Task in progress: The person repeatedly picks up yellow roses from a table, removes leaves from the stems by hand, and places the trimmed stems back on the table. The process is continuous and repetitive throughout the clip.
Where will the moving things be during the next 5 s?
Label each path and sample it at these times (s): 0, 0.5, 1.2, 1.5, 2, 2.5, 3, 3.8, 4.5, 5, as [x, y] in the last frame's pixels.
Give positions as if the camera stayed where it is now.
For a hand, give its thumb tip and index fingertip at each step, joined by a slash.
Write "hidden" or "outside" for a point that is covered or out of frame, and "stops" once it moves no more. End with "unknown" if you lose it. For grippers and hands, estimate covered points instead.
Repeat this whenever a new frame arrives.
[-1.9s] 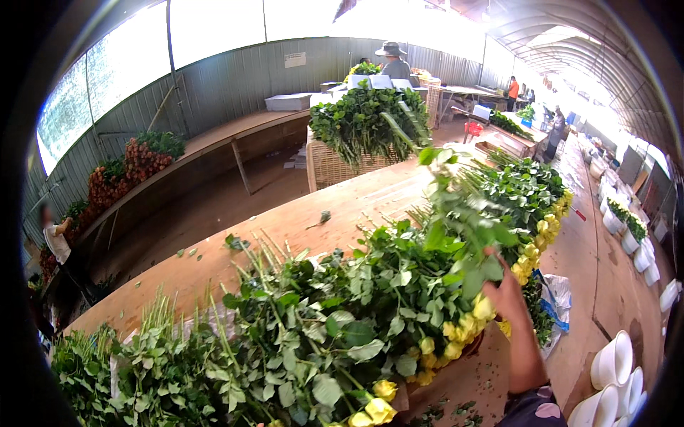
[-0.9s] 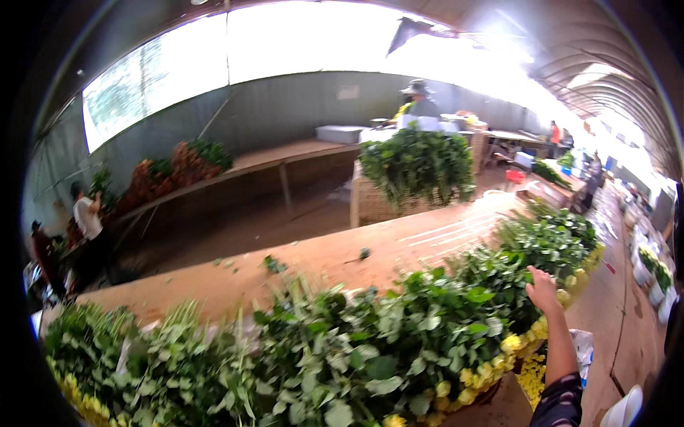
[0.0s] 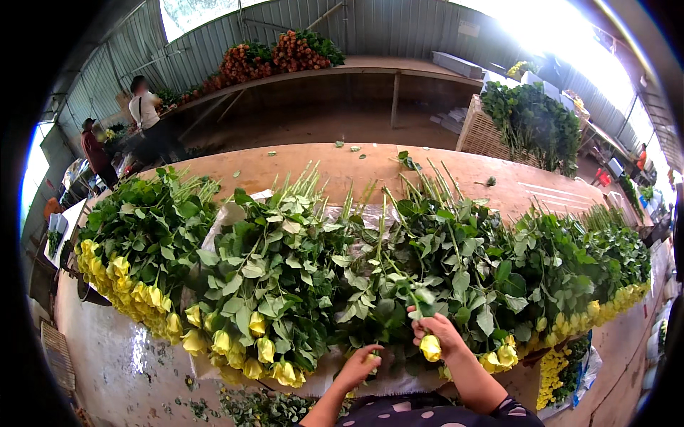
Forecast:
yellow rose with leafy stem: [404, 288] [394, 303] [380, 307] [413, 300] [593, 248] hidden hidden hidden hidden hidden
yellow rose with leafy stem: [369, 310] [363, 307] [358, 308] [348, 307] [380, 293] [407, 293] [416, 282] [390, 296] [390, 286] [390, 286]
left hand: [381, 360]/[382, 349] [367, 361]/[351, 342] [354, 383]/[353, 362] [346, 367]/[347, 356] [385, 362]/[383, 353] [358, 316]/[346, 305] [326, 299]/[324, 283] [237, 299]/[214, 286] [323, 324]/[372, 309] [406, 342]/[410, 318]
right hand: [418, 325]/[410, 312] [386, 341]/[387, 339] [373, 347]/[371, 339] [414, 346]/[412, 344] [591, 291]/[600, 281] [406, 353]/[399, 343] [422, 364]/[419, 349] [398, 362]/[398, 347] [400, 363]/[395, 346] [415, 351]/[411, 343]

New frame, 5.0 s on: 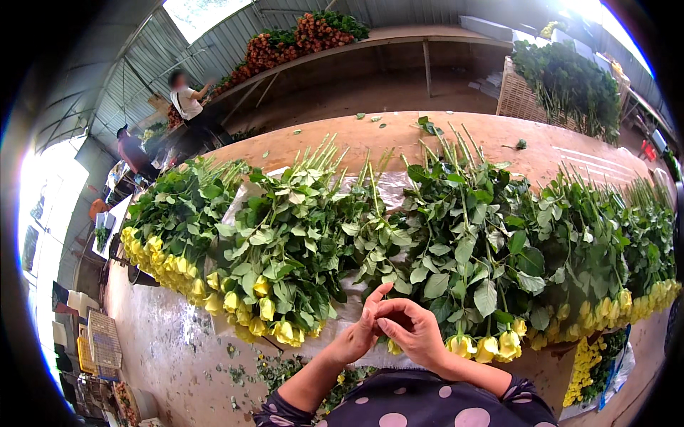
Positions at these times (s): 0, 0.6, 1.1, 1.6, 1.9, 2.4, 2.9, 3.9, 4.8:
yellow rose with leafy stem: hidden hidden hidden [267, 243] [273, 233] [308, 249] [375, 241] [365, 265] [449, 260]
yellow rose with leafy stem: hidden hidden hidden hidden hidden hidden [244, 236] [330, 260] [426, 258]
left hand: [366, 308]/[389, 286] [367, 306]/[381, 284] [316, 301]/[332, 313] [247, 265]/[231, 257] [263, 277]/[249, 269] [331, 285]/[327, 273] [222, 277]/[226, 269] [368, 347]/[350, 331] [253, 265]/[247, 257]
right hand: [382, 321]/[380, 311] [386, 312]/[383, 311] [376, 321]/[378, 320] [336, 365]/[323, 354] [348, 361]/[333, 350] [347, 285]/[337, 291] [401, 291]/[380, 277] [367, 326]/[364, 326] [475, 297]/[470, 291]

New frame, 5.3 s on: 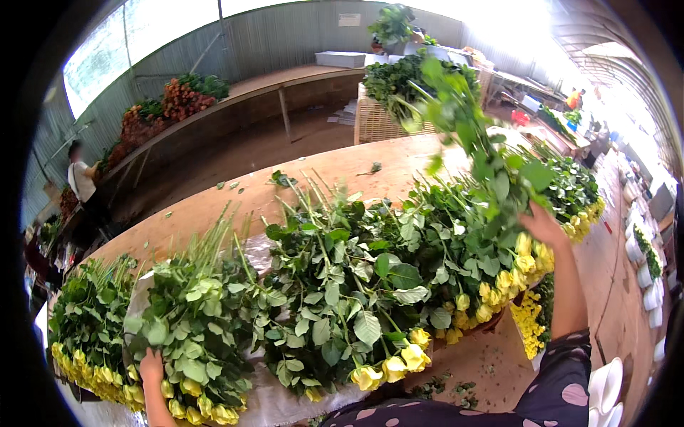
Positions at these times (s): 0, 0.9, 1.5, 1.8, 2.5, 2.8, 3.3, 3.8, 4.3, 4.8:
yellow rose with leafy stem: [176, 310] [256, 324] [270, 310] [272, 296] [299, 326] [300, 333] [293, 318] [359, 273] [365, 269] [342, 291]
left hand: [161, 348]/[154, 347] [265, 373]/[260, 364] [144, 371]/[130, 351] [115, 397]/[106, 386] [261, 374]/[243, 353] [263, 378]/[241, 350] [260, 377]/[240, 355] [321, 378]/[295, 362] [317, 392]/[311, 371] [309, 388]/[305, 376]
right hand: [525, 221]/[528, 210] [276, 352]/[273, 355] [290, 330]/[289, 334] [282, 321]/[279, 326] [312, 373]/[319, 362] [312, 380]/[317, 369] [319, 358]/[315, 334] [386, 331]/[384, 301] [386, 333]/[382, 305] [317, 376]/[316, 349]

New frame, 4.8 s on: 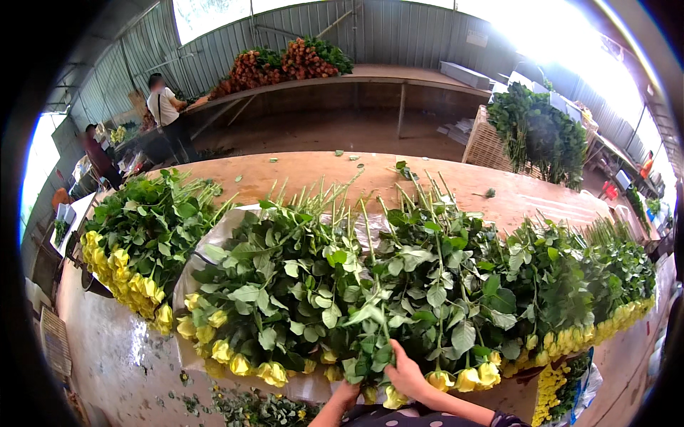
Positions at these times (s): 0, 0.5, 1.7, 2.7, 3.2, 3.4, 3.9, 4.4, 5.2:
yellow rose with leafy stem: [376, 315] [417, 300] [651, 268] hidden hidden hidden hidden hidden hidden
yellow rose with leafy stem: [353, 326] [355, 320] hidden [370, 311] [565, 282] [627, 276] hidden hidden hidden
yellow rose with leafy stem: hidden hidden hidden hidden hidden hidden hidden [316, 311] [333, 331]
left hand: [365, 376]/[365, 363] [349, 370]/[348, 360] [545, 292]/[538, 282] [374, 370]/[364, 358] [322, 348]/[308, 334] [330, 351]/[309, 333] [336, 360]/[318, 349] [334, 374]/[345, 357] [329, 395]/[331, 378]
right hand: [389, 367]/[396, 340] [426, 362]/[432, 333] [652, 303]/[658, 292] [387, 367]/[388, 350] [568, 337]/[571, 314] [621, 322]/[629, 303] [635, 283]/[643, 273] [371, 357]/[373, 336] [359, 367]/[358, 352]

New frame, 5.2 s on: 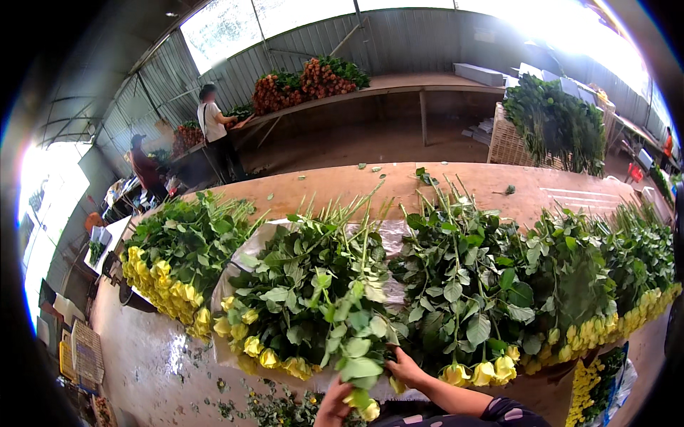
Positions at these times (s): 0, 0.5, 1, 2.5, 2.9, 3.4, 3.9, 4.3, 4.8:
yellow rose with leafy stem: [374, 310] [444, 314] [405, 314] [472, 296] [642, 251] hidden hidden hidden hidden
yellow rose with leafy stem: [353, 326] [266, 270] [368, 316] [325, 291] [488, 277] [556, 277] [561, 264] hidden hidden
left hand: [348, 386]/[353, 371] [298, 386]/[301, 373] [372, 382]/[370, 372] [349, 357]/[344, 346] [468, 328]/[474, 320] [551, 310]/[556, 315] [432, 310]/[426, 303] [347, 317]/[344, 314] [264, 319]/[264, 318]
right hand: [383, 364]/[383, 350] [455, 371]/[444, 366] [408, 370]/[408, 357] [490, 367]/[480, 358] [646, 302]/[650, 290] [634, 260]/[634, 245] [562, 304]/[553, 297] [373, 306]/[368, 297] [355, 309]/[348, 301]

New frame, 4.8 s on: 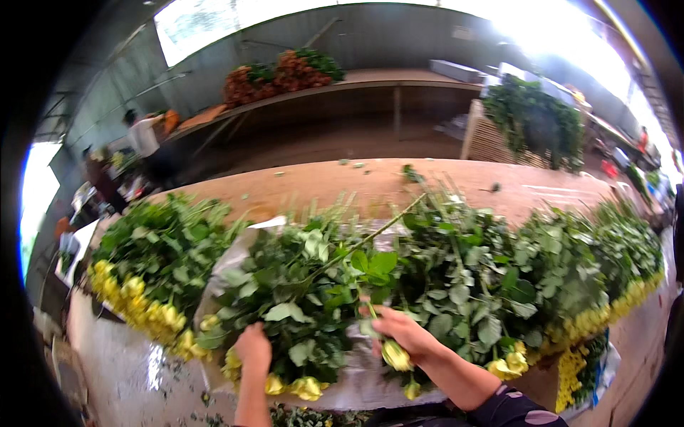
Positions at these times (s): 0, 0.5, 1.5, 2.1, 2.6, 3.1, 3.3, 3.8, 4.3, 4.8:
yellow rose with leafy stem: [369, 288] [473, 209] [410, 323] [413, 317] [412, 321] [437, 317] [513, 270] [608, 248] hidden hidden
yellow rose with leafy stem: [310, 280] [310, 267] [297, 279] [338, 312] [374, 311] [399, 311] [476, 273] [601, 250] hidden hidden
yellow rose with leafy stem: hidden hidden hidden hidden hidden hidden hidden hidden [380, 325] [458, 297]
left hand: [258, 334]/[257, 332] [241, 327]/[242, 315] [249, 330]/[236, 316] [355, 350]/[342, 342] [390, 377]/[383, 366] [418, 373]/[423, 363] [416, 370]/[407, 349] [388, 392]/[367, 384] [389, 404]/[384, 390] [262, 339]/[249, 326]
right hand: [370, 321]/[359, 311] [514, 219]/[499, 204] [413, 371]/[408, 357] [413, 365]/[408, 347] [406, 373]/[402, 358] [425, 384]/[424, 356] [500, 353]/[507, 322] [616, 288]/[616, 286] [565, 302]/[560, 294] [486, 350]/[487, 322]

